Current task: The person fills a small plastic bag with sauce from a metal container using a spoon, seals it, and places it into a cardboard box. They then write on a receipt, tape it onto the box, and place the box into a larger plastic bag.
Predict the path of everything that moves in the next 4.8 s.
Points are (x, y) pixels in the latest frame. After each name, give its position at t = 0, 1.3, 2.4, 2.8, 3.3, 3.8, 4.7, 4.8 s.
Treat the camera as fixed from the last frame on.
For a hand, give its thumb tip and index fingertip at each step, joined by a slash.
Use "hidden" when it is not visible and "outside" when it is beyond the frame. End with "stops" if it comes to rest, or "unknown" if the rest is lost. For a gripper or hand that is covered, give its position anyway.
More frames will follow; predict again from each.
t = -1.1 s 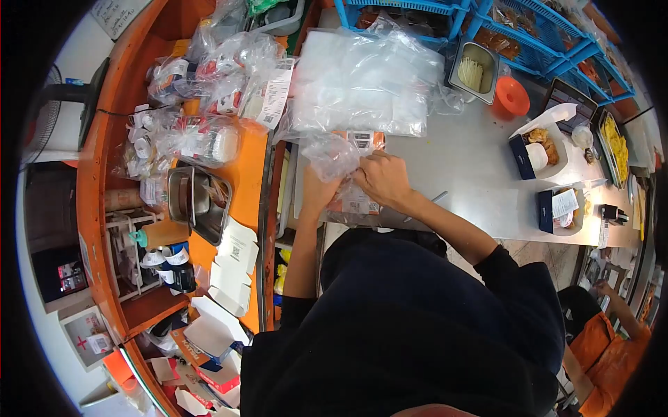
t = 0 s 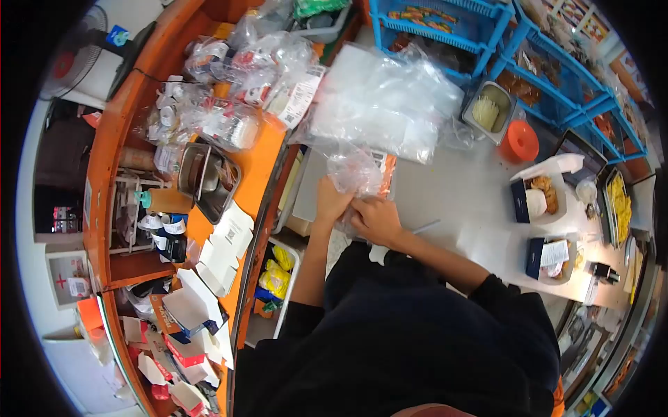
food box in clear plastic bag: (363, 179) (74, 189) hidden hidden hidden hidden (67, 199) (67, 199)
long printed receipt: hidden hidden (175, 249) (189, 234) (197, 238) (218, 257) (147, 187) (164, 183)
short receipt stub: hidden hidden hidden hidden (201, 223) (149, 249) (157, 231) (157, 231)
left hand: (357, 185)/(353, 174) (164, 241)/(156, 243) (149, 248)/(141, 238) (168, 236)/(164, 219) (184, 225)/(177, 225) (138, 252)/(129, 257) (119, 175)/(116, 148) (124, 157)/(122, 127)
right hand: (355, 215)/(360, 211) (78, 153)/(85, 138) (201, 265)/(202, 256) (197, 233)/(199, 227) (187, 225)/(193, 229) (196, 246)/(199, 246) (194, 213)/(201, 215) (215, 210)/(223, 212)

